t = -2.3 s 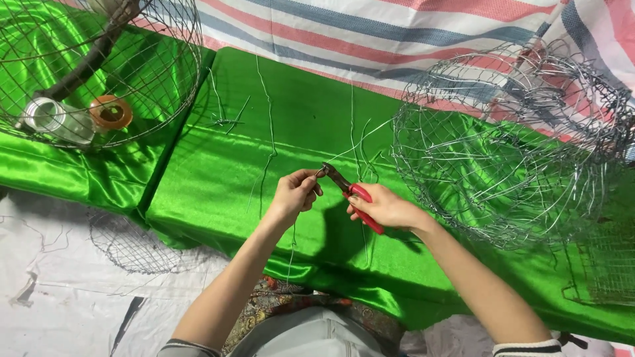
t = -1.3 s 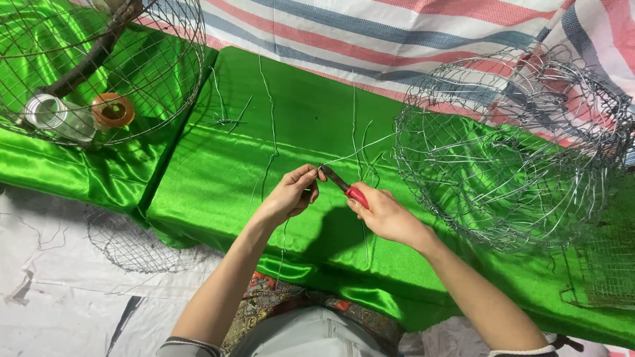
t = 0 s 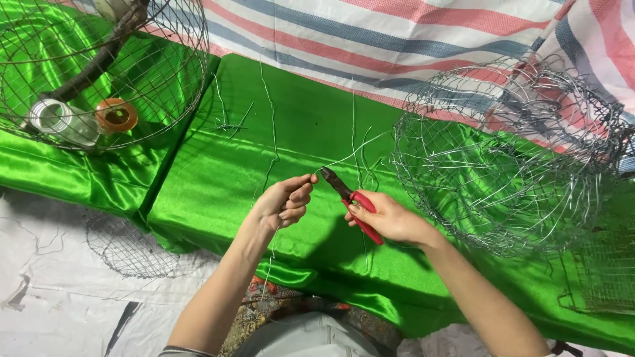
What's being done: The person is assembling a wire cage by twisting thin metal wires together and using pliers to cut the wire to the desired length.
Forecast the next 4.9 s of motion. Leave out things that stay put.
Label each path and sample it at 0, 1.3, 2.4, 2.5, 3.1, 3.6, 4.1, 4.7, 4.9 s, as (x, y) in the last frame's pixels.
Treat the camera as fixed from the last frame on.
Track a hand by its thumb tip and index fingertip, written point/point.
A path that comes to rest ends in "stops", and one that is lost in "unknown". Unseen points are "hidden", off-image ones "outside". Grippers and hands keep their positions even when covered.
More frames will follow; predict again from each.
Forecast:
red-handled cutting pliers: (349, 199) (373, 156) (356, 180) (356, 177) (347, 178) (334, 189) (336, 195) (333, 205) (357, 179)
long thin twisted metal wire: (316, 173) (315, 159) (306, 160) (304, 160) (308, 167) (305, 159) (307, 167) (302, 172) (299, 170)
left hand: (309, 177)/(316, 180) (311, 175)/(332, 159) (285, 185)/(303, 160) (282, 184)/(300, 159) (308, 179)/(311, 168) (303, 169)/(320, 155) (305, 177)/(318, 159) (299, 177)/(315, 161) (300, 178)/(312, 156)
right hand: (351, 208)/(345, 209) (377, 164)/(361, 160) (358, 189)/(345, 176) (361, 185)/(349, 173) (353, 198)/(345, 180) (337, 206)/(329, 189) (339, 210)/(330, 196) (338, 212)/(321, 209) (356, 187)/(344, 179)

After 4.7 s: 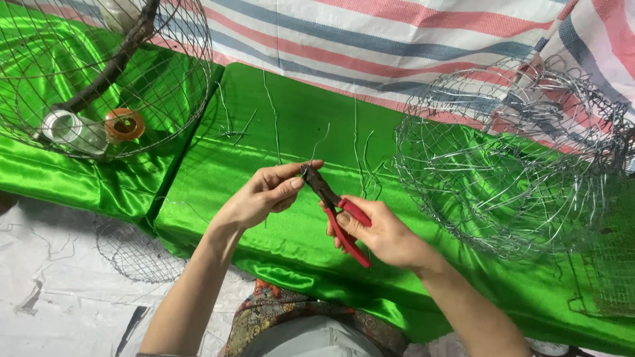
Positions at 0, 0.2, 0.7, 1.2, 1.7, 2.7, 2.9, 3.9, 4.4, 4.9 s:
red-handled cutting pliers: (333, 207) (356, 181) (360, 171) (346, 175) (323, 171) (324, 210) stops
long thin twisted metal wire: (303, 176) (299, 173) (297, 168) (296, 169) (296, 165) (324, 168) (326, 167) (316, 171) (319, 173) (325, 179)
left hand: (299, 181)/(315, 164) (301, 181)/(312, 160) (290, 180)/(297, 173) (285, 182)/(293, 170) (286, 188)/(302, 168) (306, 191)/(322, 168) (306, 191)/(322, 167) (316, 174)/(328, 198) (318, 166)/(329, 191) (320, 167)/(328, 201)
right hand: (338, 214)/(321, 212) (356, 190)/(344, 182) (360, 179)/(350, 161) (348, 187)/(341, 170) (324, 190)/(321, 166) (334, 191)/(334, 172) (389, 97)/(364, 83) (347, 128)/(325, 101) (322, 228)/(307, 232) (330, 264)/(311, 245)

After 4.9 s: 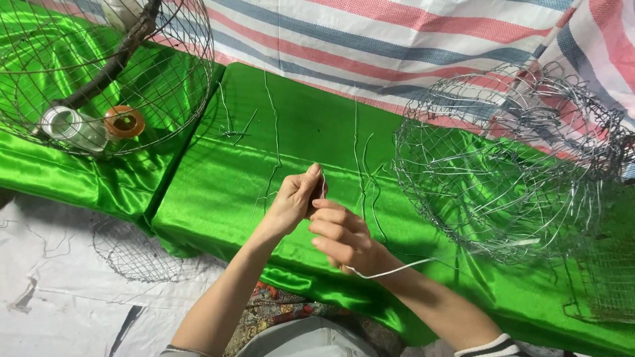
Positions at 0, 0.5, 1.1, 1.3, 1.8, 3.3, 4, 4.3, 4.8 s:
long thin twisted metal wire: (323, 178) (318, 183) (311, 190) (306, 192) (310, 188) (301, 171) (319, 188) (356, 183) (357, 197)
left hand: (319, 167)/(326, 201) (317, 164)/(310, 199) (321, 162)/(316, 181) (305, 142)/(308, 173) (305, 146)/(308, 183) (294, 186)/(307, 181) (302, 247)/(312, 216) (283, 201)/(281, 172) (255, 177)/(276, 165)
right hand: (327, 262)/(308, 243) (297, 255)/(289, 252) (318, 215)/(302, 226) (311, 206)/(296, 202) (322, 200)/(306, 196) (360, 137)/(358, 113) (320, 169)/(310, 176) (376, 144)/(359, 144) (392, 153)/(372, 150)

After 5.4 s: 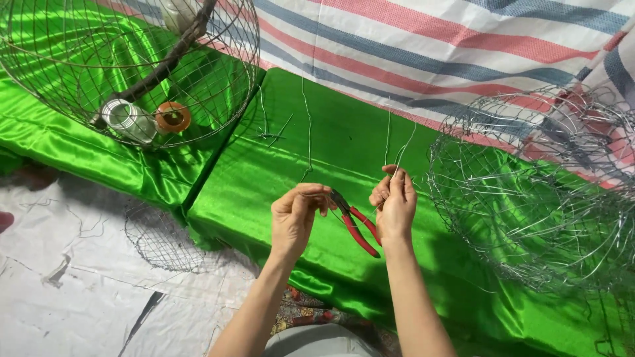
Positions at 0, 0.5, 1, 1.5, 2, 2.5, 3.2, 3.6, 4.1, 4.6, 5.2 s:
long thin twisted metal wire: (374, 206) (380, 207) (382, 210) (365, 214) (360, 208) (367, 189) (363, 185) (354, 203) stops
left hand: (301, 192)/(320, 190) (311, 185)/(325, 200) (307, 190)/(324, 186) (281, 179)/(297, 177) (268, 186)/(287, 183) (288, 207)/(306, 210) (232, 208)/(250, 210) (356, 213)/(361, 193) (344, 211)/(357, 202) (347, 213)/(357, 216) (349, 219)/(361, 221)
right hand: (401, 172)/(386, 168) (408, 170)/(399, 170) (412, 171)/(402, 169) (394, 183)/(382, 166) (396, 178)/(388, 165) (401, 156)/(398, 151) (414, 145)/(409, 136) (413, 149)/(411, 145) (431, 140)/(415, 127) (431, 118)/(414, 123) (443, 92)/(444, 84)

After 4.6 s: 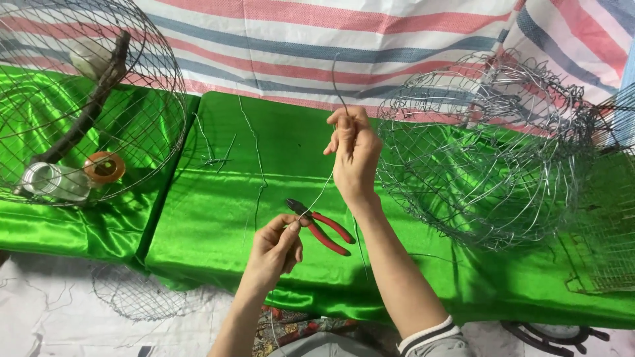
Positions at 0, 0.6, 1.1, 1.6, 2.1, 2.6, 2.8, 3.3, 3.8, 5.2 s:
long thin twisted metal wire: (302, 215) (300, 217) (307, 216) (314, 216) (314, 217) (281, 186) (271, 171) (337, 153) (332, 187) (275, 170)
left hand: (296, 225)/(308, 225) (295, 231)/(308, 230) (300, 226)/(321, 222) (308, 228)/(321, 232) (306, 223)/(320, 228) (271, 202)/(286, 196) (270, 194)/(281, 185) (306, 205)/(303, 186) (330, 205)/(332, 200) (273, 177)/(275, 173)
right hand: (343, 118)/(331, 125) (358, 88)/(354, 81) (380, 57)/(363, 43) (380, 67)/(371, 63) (444, 36)/(436, 17) (333, 131)/(312, 125) (311, 176)/(295, 173) (325, 157)/(307, 159) (340, 199)/(323, 214) (310, 241)/(323, 217)

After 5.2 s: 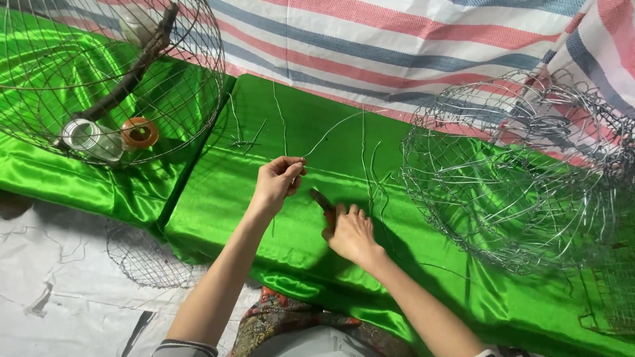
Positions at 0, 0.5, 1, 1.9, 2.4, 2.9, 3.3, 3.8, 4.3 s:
red-handled cutting pliers: (331, 213) (335, 202) (332, 197) (332, 198) (331, 199) (327, 195) stops
long thin twisted metal wire: (304, 159) (302, 167) (307, 172) (309, 178) (307, 180) (303, 175) stops
left hand: (301, 165)/(303, 161) (300, 173)/(301, 172) (304, 177)/(305, 178) (307, 184)/(308, 182) (307, 188)/(309, 187) (302, 183)/(304, 184) (303, 184)/(312, 184) (303, 184)/(311, 183) (299, 183)/(309, 179)
right hand: (326, 234)/(341, 213) (341, 219)/(334, 215) (341, 218)/(337, 219) (342, 217)/(344, 218) (340, 219)/(338, 216) (337, 213)/(332, 205) (337, 211)/(333, 201) (338, 209)/(333, 200) (334, 205)/(329, 195)

